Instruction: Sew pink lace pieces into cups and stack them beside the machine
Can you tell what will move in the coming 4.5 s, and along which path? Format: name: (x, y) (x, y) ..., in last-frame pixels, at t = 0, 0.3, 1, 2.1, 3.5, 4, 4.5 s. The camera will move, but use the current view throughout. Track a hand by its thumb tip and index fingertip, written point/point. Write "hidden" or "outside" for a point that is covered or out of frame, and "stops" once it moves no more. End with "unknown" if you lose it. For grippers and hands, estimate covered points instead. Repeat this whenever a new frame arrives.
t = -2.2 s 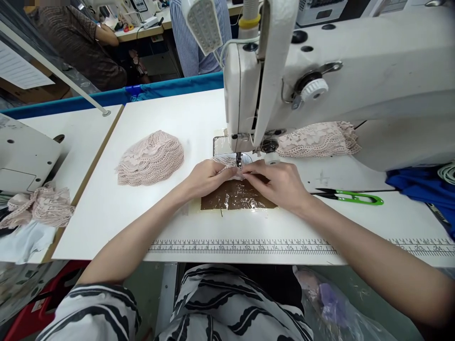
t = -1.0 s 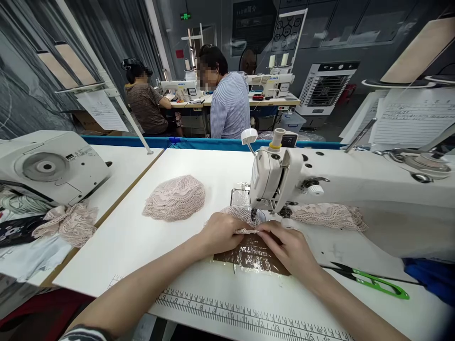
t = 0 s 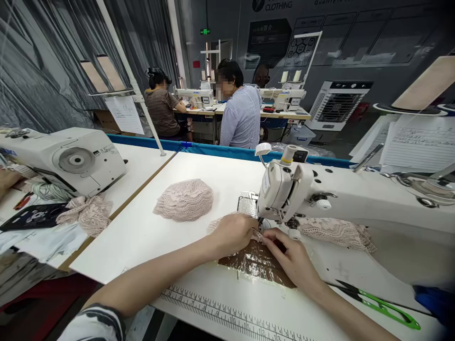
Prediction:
left hand: (246, 227)/(253, 235) (258, 240)/(258, 235) (257, 233)/(250, 242) (252, 238)/(248, 243) (252, 250)/(261, 242) (253, 250)/(261, 241) (252, 243)/(263, 235)
right hand: (265, 238)/(261, 240) (266, 238)/(262, 240) (267, 234)/(261, 234) (268, 237)/(261, 234) (270, 250)/(262, 251) (271, 248)/(263, 249) (269, 242)/(263, 243)

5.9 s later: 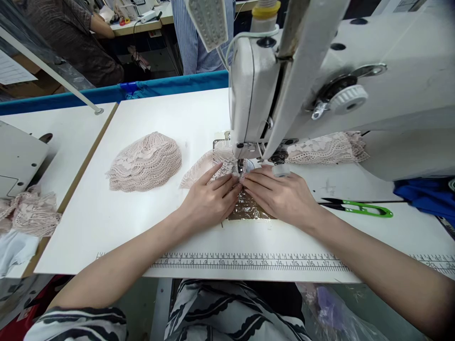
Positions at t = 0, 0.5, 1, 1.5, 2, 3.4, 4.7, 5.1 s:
pink lace cup piece: (217, 165) (217, 163) (215, 161) (213, 158) (221, 156) (250, 176) (253, 169) (253, 169)
left hand: (238, 195)/(244, 186) (237, 195)/(243, 184) (238, 191)/(242, 180) (237, 188)/(242, 176) (227, 178)/(228, 171) (230, 192)/(243, 186) (236, 183)/(239, 182) (239, 192)/(241, 188)
right hand: (250, 187)/(243, 181) (249, 188)/(245, 182) (249, 184)/(244, 176) (249, 183)/(243, 174) (245, 189)/(236, 180) (244, 185)/(246, 169) (250, 185)/(246, 184) (251, 186)/(245, 188)

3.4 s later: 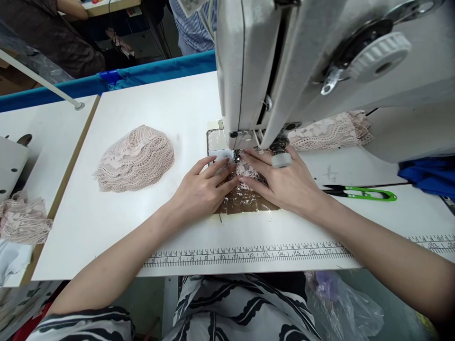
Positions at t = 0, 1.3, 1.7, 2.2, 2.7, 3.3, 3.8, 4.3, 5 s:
pink lace cup piece: (247, 168) (250, 160) stops
left hand: (227, 186)/(241, 178) (233, 176)/(236, 175) (236, 185)/(238, 181) (235, 183)/(239, 177) (236, 185)/(239, 181) (234, 182)/(239, 178) (234, 185)/(240, 181) (233, 180)/(238, 173) (232, 178)/(237, 170)
right hand: (242, 178)/(243, 160) (248, 178)/(243, 177) (249, 178)/(243, 181) (250, 178)/(242, 179) (248, 175)/(242, 176) (247, 176)/(239, 174) (247, 183)/(239, 179) (245, 180)/(241, 173) (247, 180)/(242, 173)

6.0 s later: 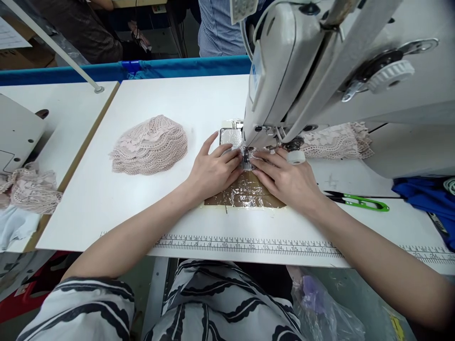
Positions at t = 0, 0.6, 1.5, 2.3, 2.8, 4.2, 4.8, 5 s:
pink lace cup piece: (260, 154) (264, 153) (243, 201) (245, 211) (262, 216) (136, 223) (142, 141) (146, 144)
left hand: (242, 166)/(245, 159) (240, 165)/(244, 158) (248, 174)/(244, 175) (264, 197)/(264, 188) unknown
right hand: (257, 169)/(251, 161) (266, 164)/(253, 156) (260, 183)/(259, 183) (255, 184)/(249, 190) (257, 203)/(255, 199) (171, 202)/(168, 169) (161, 122)/(155, 116) (166, 123)/(162, 119)

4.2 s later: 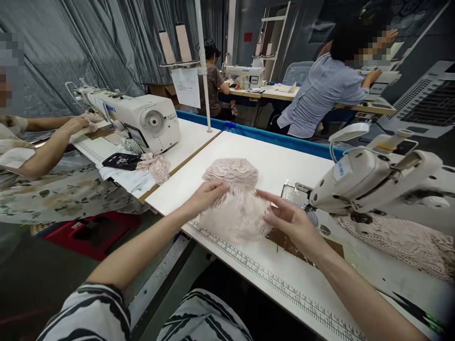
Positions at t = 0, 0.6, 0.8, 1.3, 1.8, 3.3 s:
pink lace cup piece: (235, 214) (233, 168) (233, 170) stops
left hand: (233, 182)/(225, 195) (232, 153)/(228, 158) (230, 156)/(230, 155) (217, 159)/(222, 152) (238, 168)/(241, 167) (303, 235)/(303, 236)
right hand: (262, 213)/(256, 192) (251, 163)/(246, 157) (254, 164)/(250, 160) (256, 166)/(253, 164) (305, 236)/(291, 230) (383, 236)/(369, 234)

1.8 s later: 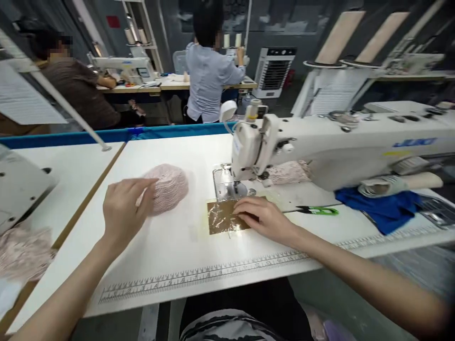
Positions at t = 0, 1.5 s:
left hand: (154, 187)/(158, 183) (241, 213)/(242, 213)
right hand: (242, 212)/(232, 213) (280, 177)/(275, 180)

